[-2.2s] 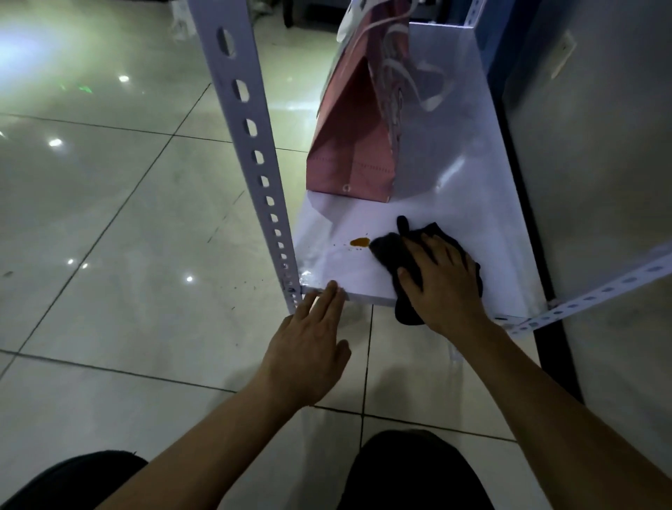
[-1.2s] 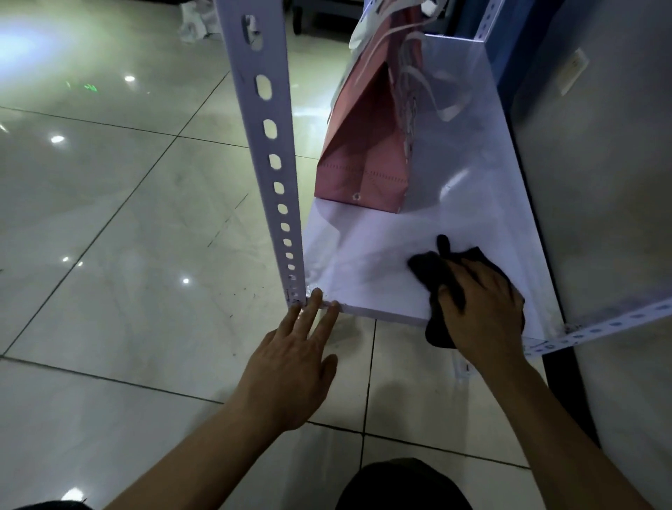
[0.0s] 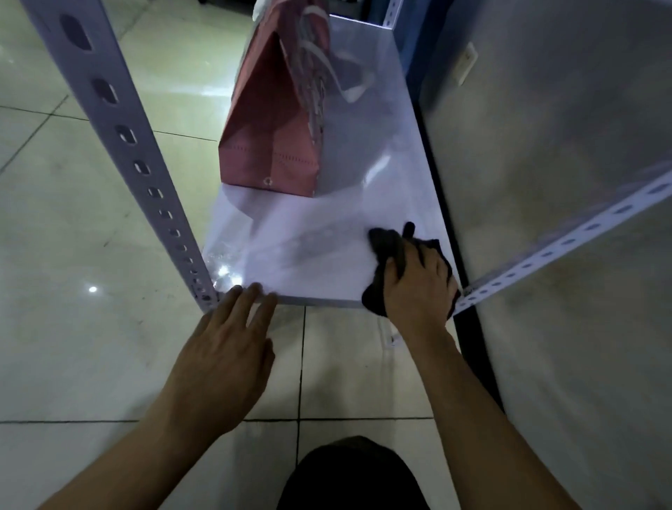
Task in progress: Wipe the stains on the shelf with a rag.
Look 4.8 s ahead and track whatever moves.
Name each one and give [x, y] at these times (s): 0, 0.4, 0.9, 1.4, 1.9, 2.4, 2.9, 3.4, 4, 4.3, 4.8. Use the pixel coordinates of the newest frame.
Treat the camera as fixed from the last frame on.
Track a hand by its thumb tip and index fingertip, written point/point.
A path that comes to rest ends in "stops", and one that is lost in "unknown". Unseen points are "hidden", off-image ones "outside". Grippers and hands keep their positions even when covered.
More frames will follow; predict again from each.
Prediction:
black rag: [405, 270] [408, 274] [396, 262] [381, 267] [279, 258] [306, 280] [315, 281] [327, 301] [457, 354] hidden hidden
left hand: [262, 342]/[265, 298] [268, 346]/[274, 298] [269, 338]/[278, 291] [256, 327]/[264, 291] [245, 316]/[253, 313] [283, 306]/[290, 269] [289, 266]/[285, 263] [320, 300]/[309, 301] unknown
right hand: [397, 263]/[409, 243] [399, 267]/[415, 246] [380, 258]/[389, 234] [360, 263]/[364, 239] [261, 259]/[255, 232] [286, 298]/[304, 242] [355, 285]/[362, 286] [368, 305]/[377, 285] outside unknown

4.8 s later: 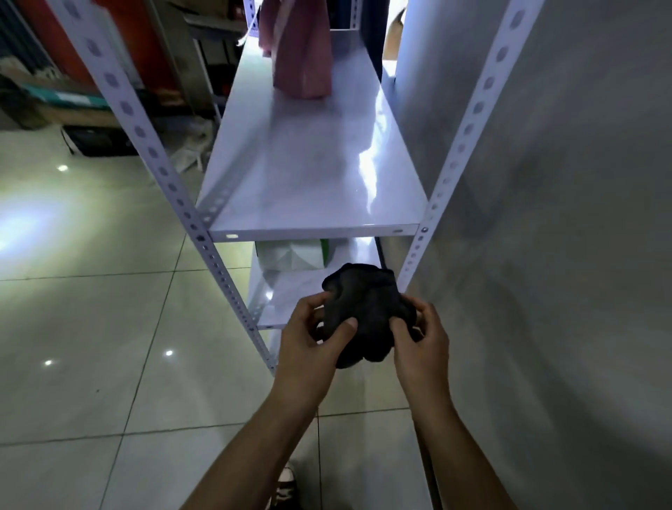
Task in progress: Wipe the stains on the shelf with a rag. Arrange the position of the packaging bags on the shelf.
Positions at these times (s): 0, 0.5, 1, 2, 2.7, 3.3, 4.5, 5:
black rag: [363, 310] [353, 186] [352, 194] [380, 181] [377, 188] stops
left hand: [354, 322]/[337, 297] [328, 188]/[315, 163] [325, 188]/[322, 159] [359, 217]/[355, 183] [210, 212]/[205, 197] outside outside outside/[14, 1]
right hand: [394, 317]/[398, 297] [383, 183]/[389, 158] [360, 188]/[362, 163] [376, 191]/[378, 180] [226, 197]/[218, 176] outside outside [32, 11]/[39, 1]

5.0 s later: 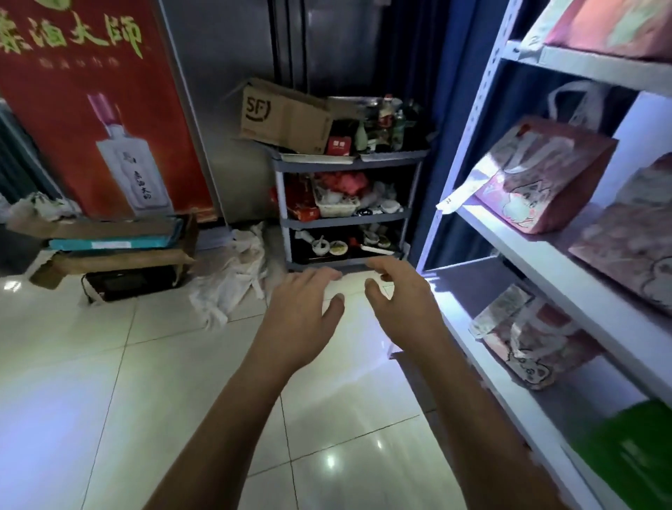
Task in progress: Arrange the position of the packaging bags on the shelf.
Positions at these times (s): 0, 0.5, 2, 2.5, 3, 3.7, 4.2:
left hand: [341, 292]/[342, 272] [405, 200]/[410, 191] [472, 176]/[491, 172] [455, 195]/[473, 191] [502, 195]/[527, 188] [578, 220]/[613, 214] [529, 253]/[546, 249]
right hand: [370, 283]/[367, 261] [430, 195]/[431, 183] [507, 183]/[526, 176] [492, 211]/[507, 203] [542, 215]/[566, 210] [632, 250]/[664, 240] [567, 272]/[583, 261]

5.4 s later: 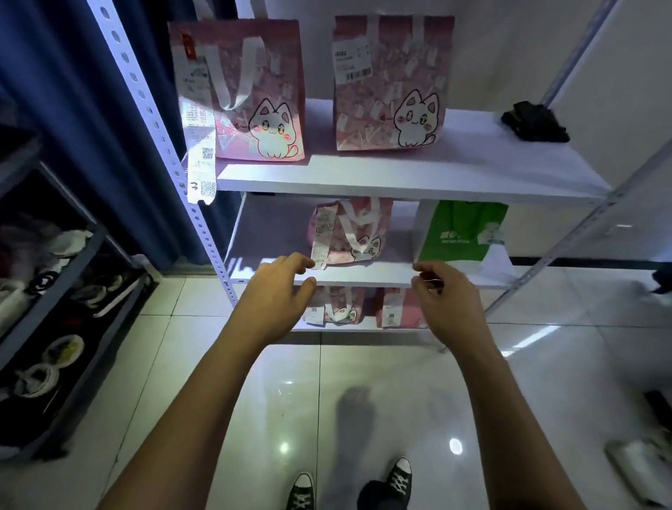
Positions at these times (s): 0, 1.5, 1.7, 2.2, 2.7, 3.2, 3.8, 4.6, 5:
pink patterned cat bag with receipt marked 1: [351, 230] [351, 230] [351, 230] [351, 235] [353, 242] [361, 268] [360, 231] [284, 110] [322, 81]
left hand: [313, 277]/[314, 262] [325, 241]/[320, 227] [319, 241]/[311, 230] [323, 242]/[325, 238] [320, 243]/[324, 249] [313, 261]/[321, 262] [286, 214]/[298, 212] [139, 58]/[156, 52] [185, 12]/[203, 1]
right hand: [417, 278]/[415, 266] [387, 241]/[388, 233] [391, 239]/[395, 232] [389, 231]/[396, 221] [393, 230]/[391, 229] [403, 253]/[396, 251] [424, 201]/[416, 198] [378, 53]/[371, 43] [434, 11]/[426, 2]

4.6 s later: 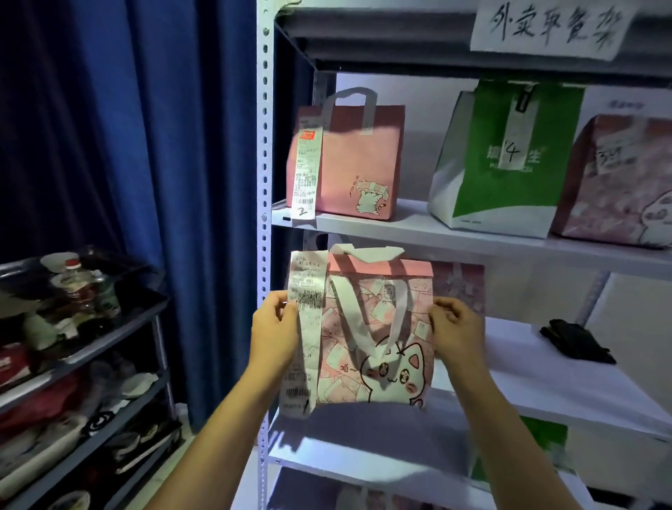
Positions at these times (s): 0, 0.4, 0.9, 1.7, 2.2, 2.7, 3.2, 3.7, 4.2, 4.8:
pink patterned cat bag with receipt marked 1: [364, 331] [393, 314] [430, 281] [437, 283] [416, 288] [405, 294] [423, 323] [455, 345] [496, 339] [516, 345]
green and white pizza bag marked 14: [508, 160] [508, 160] [508, 160] [505, 161] [552, 157] [644, 172] outside [659, 394] [616, 351] [585, 346]
left hand: [290, 303]/[302, 302] [321, 282]/[333, 278] [355, 253]/[363, 249] [355, 253]/[365, 249] [339, 256]/[349, 251] [330, 265]/[338, 257] [354, 290]/[361, 283] [385, 308]/[393, 302] [414, 309]/[426, 305] [429, 319]/[441, 314]
right hand: [433, 307]/[428, 303] [469, 290]/[463, 286] [555, 210]/[557, 207] [547, 187]/[547, 186] [609, 196]/[608, 192] outside outside outside [664, 394]/[659, 389] [616, 382]/[617, 372]

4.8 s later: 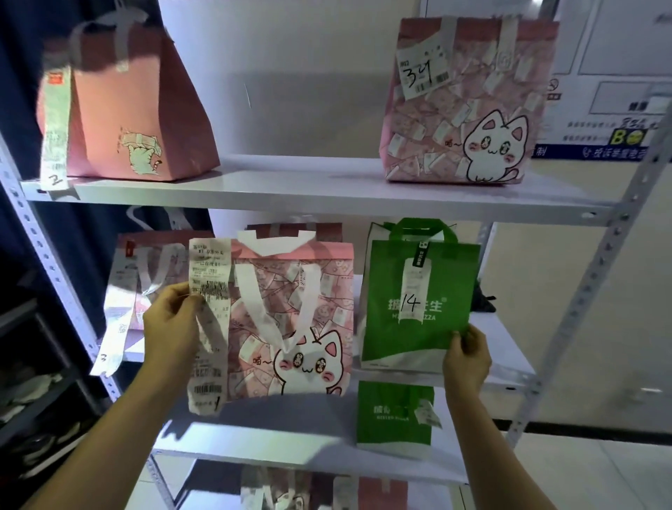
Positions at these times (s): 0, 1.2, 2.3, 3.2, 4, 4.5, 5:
pink patterned cat bag with receipt marked 1: [280, 319] [145, 288] [34, 228] [85, 96] [142, 110] [105, 101] [103, 100]
green and white pizza bag marked 14: [418, 303] [358, 282] stops
plain pink bag with receipt marked 2: [126, 107] [126, 107] [221, 120] [289, 121] [283, 118] stops
left hand: [197, 298]/[206, 290] [8, 275]/[18, 264] outside outside [24, 66]/[30, 60] [98, 138]/[89, 98] [133, 177]/[141, 152]
right hand: [457, 336]/[460, 325] [227, 176]/[224, 164] [266, 131]/[271, 129] [344, 142]/[348, 137] [337, 141]/[337, 135] [333, 141]/[336, 138] [323, 149]/[331, 137]

